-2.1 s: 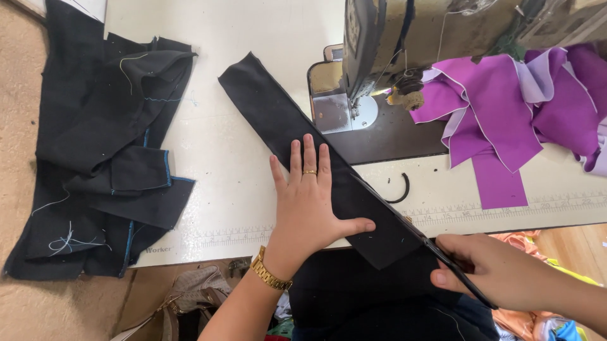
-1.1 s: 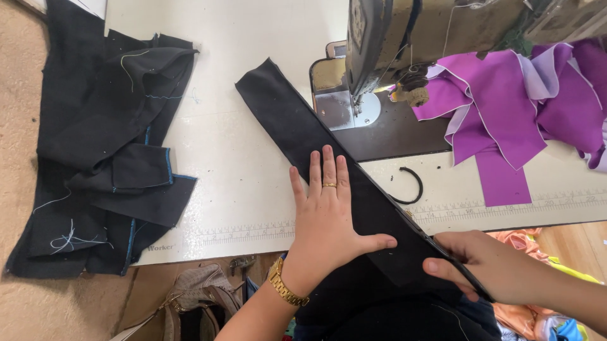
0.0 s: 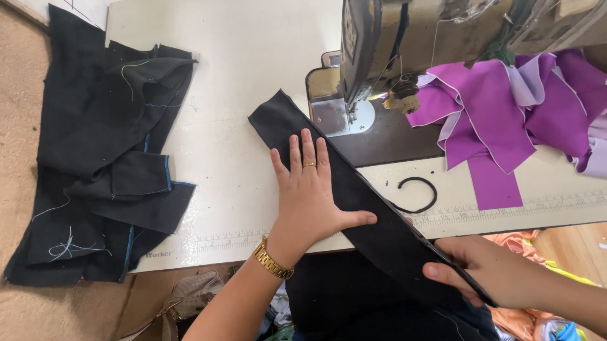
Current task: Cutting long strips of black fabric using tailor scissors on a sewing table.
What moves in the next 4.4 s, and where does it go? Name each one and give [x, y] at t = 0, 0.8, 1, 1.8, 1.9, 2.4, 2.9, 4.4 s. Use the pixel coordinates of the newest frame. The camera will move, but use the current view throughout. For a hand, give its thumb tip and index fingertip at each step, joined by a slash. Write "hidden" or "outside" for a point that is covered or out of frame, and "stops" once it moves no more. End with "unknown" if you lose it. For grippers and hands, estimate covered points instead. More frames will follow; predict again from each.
black tailor scissors: [432, 248] [430, 246] [429, 247] [414, 231] [413, 231] [416, 234] [415, 232] [385, 207]
long black fabric strip: [353, 204] [358, 212] [359, 212] [362, 213] [362, 214] [362, 213] [367, 233] [368, 240]
left hand: [378, 220]/[320, 137] [372, 221]/[319, 138] [373, 222]/[320, 137] [385, 234]/[328, 146] [386, 235]/[328, 147] [382, 227]/[326, 144] [368, 213]/[317, 138] [380, 224]/[320, 146]
right hand: [423, 270]/[452, 280] [423, 271]/[454, 277] [425, 274]/[448, 282] [414, 256]/[441, 262] [413, 255]/[440, 262] [416, 256]/[450, 265] [408, 256]/[433, 263] [375, 222]/[404, 239]

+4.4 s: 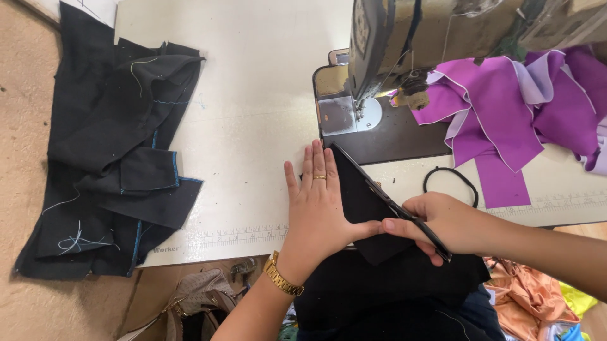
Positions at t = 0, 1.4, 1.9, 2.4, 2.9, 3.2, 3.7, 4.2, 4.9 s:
black tailor scissors: [396, 207] [423, 222] [380, 197] [408, 191] [493, 136] [478, 144] [484, 145] stops
long black fabric strip: [375, 242] [380, 237] [373, 241] [375, 243] [380, 241] [381, 259] [466, 290] [410, 289] [412, 298]
long black fabric strip: [128, 112] [128, 112] [128, 112] [128, 112] [128, 112] [128, 112] [128, 112] [128, 112] [132, 123]
thin black fabric trimming: [473, 194] [473, 194] [473, 194] [396, 202] [432, 217] [432, 217] hidden hidden hidden
left hand: [386, 225]/[327, 147] [376, 229]/[315, 158] [378, 228]/[314, 159] [377, 229]/[314, 158] [349, 204]/[336, 172] [327, 230]/[332, 198] [424, 327]/[446, 292] [298, 290]/[278, 259] [106, 157]/[102, 145]
right hand: [382, 224]/[411, 241] [424, 250]/[456, 250] [371, 215]/[405, 225] [406, 218]/[442, 219] [501, 175]/[515, 163] [499, 185]/[492, 159] [485, 327]/[448, 266] [496, 277]/[498, 269] [437, 274]/[418, 255]

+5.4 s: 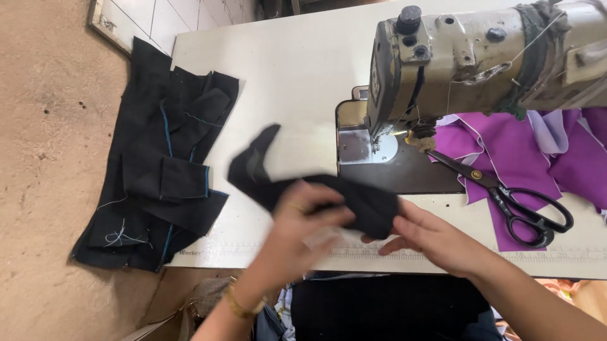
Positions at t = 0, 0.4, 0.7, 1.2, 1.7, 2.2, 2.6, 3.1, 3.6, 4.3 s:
long black fabric strip: [308, 194] [344, 226] [385, 269] [318, 197] [300, 171] [304, 159] [306, 172] [267, 186] [303, 157] [300, 154]
left hand: [329, 222]/[338, 208] [320, 234]/[313, 189] [370, 295]/[374, 261] [270, 135]/[266, 125] [282, 132]/[264, 106] [312, 135]/[288, 101] [361, 287]/[372, 240] [187, 78]/[184, 65] [313, 139]/[284, 101] [288, 57]/[253, 38]
right hand: [391, 226]/[368, 201] [407, 234]/[389, 214] [445, 253]/[428, 219] [368, 257]/[353, 206] [374, 244]/[371, 213] [356, 273]/[350, 238] [373, 278]/[369, 200] [361, 291]/[358, 282] [367, 259]/[363, 218] [352, 271]/[347, 220]

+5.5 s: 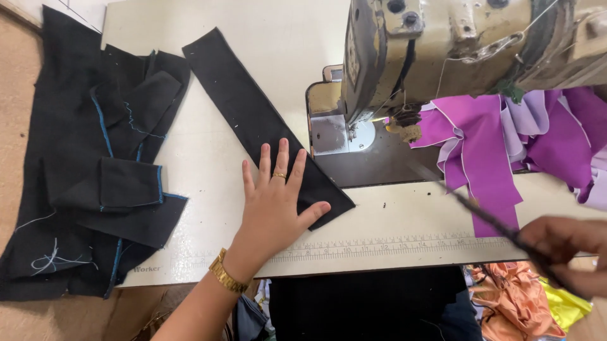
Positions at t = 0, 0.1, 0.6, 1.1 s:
black tailor scissors: [507, 233] [480, 257] [440, 273] [435, 276]
long black fabric strip: [266, 133] [268, 133] [283, 149] [282, 149]
left hand: [329, 203]/[304, 149] [335, 208]/[306, 153] [356, 225]/[314, 169] [357, 226]/[314, 170]
right hand: [548, 272]/[519, 250] [526, 300]/[487, 277] [463, 305]/[462, 308] [448, 316]/[458, 312]

